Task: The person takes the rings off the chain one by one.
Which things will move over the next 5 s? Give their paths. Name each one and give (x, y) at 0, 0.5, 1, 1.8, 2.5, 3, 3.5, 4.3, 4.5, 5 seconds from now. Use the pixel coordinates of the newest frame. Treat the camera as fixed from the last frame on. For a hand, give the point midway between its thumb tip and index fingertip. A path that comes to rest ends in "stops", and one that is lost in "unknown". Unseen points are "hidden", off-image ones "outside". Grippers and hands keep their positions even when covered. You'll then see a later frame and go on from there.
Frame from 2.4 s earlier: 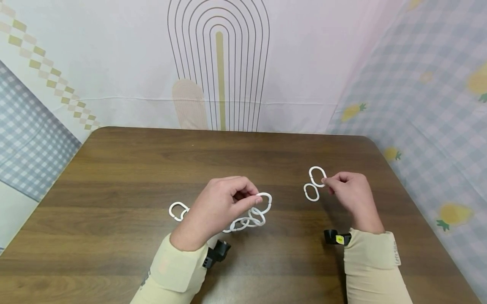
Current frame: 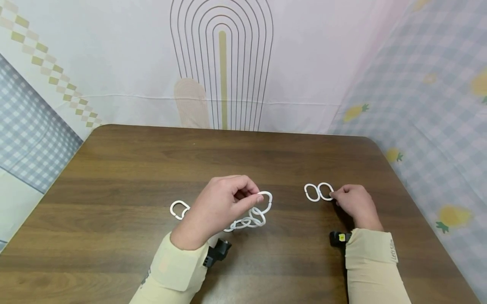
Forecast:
right hand: (334, 198) (334, 200) (334, 203) (333, 203) (331, 194) (325, 191) (311, 190) (282, 203) (274, 211) (263, 220)

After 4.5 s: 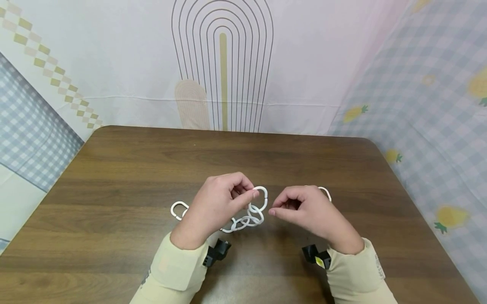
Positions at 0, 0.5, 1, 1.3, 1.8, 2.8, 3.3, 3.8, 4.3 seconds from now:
white plastic ring: (259, 198) (258, 196) (256, 196) (254, 199) (250, 202) (247, 204) (245, 203) (242, 202) (239, 198)
white plastic ring: hidden (255, 213) (256, 209) (257, 208) (261, 207) (265, 208) (265, 208) (264, 208) hidden
left hand: (258, 195) (256, 193) (254, 193) (253, 194) (251, 196) (248, 196) (247, 195) (245, 193) (241, 190)
right hand: (274, 211) (263, 220) (262, 217) (264, 216) (267, 214) stops

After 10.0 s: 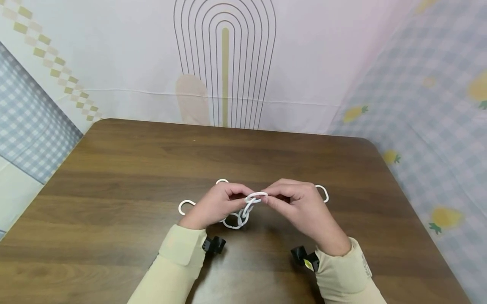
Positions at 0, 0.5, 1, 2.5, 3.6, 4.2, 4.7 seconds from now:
white plastic ring chain: (233, 220) (231, 214) (228, 215) (226, 214) (222, 213) stops
white plastic ring: (257, 197) (256, 196) (255, 199) (257, 201) (256, 193) (243, 187) (239, 188)
white plastic ring: (249, 207) (250, 201) (247, 197) (241, 191) (239, 188) stops
left hand: (258, 201) (252, 194) (249, 191) (241, 184) (238, 182) (237, 181) (235, 180)
right hand: (262, 198) (262, 201) (263, 204) (263, 206) (261, 188) (248, 184) (245, 187)

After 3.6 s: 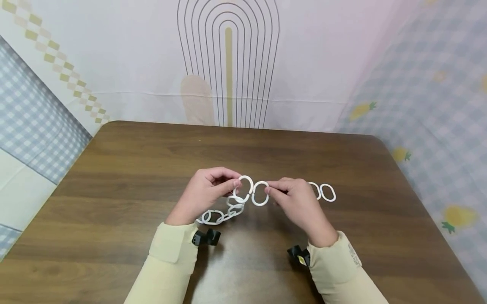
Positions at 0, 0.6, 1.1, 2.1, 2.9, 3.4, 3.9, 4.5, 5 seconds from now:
white plastic ring: (260, 193) (248, 187) (244, 188) stops
right hand: (266, 187) (253, 184) (250, 186) (250, 185) (249, 186) (248, 185) (245, 180) (245, 173) (243, 186)

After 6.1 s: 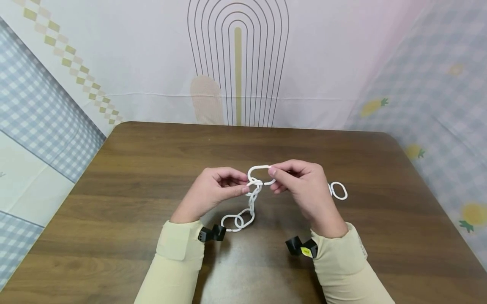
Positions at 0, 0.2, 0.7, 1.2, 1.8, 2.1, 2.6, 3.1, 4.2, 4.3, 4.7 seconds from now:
white plastic ring: hidden (261, 173) (258, 175) (257, 177) (260, 175) (259, 174) (262, 173) (265, 173) (267, 180) stops

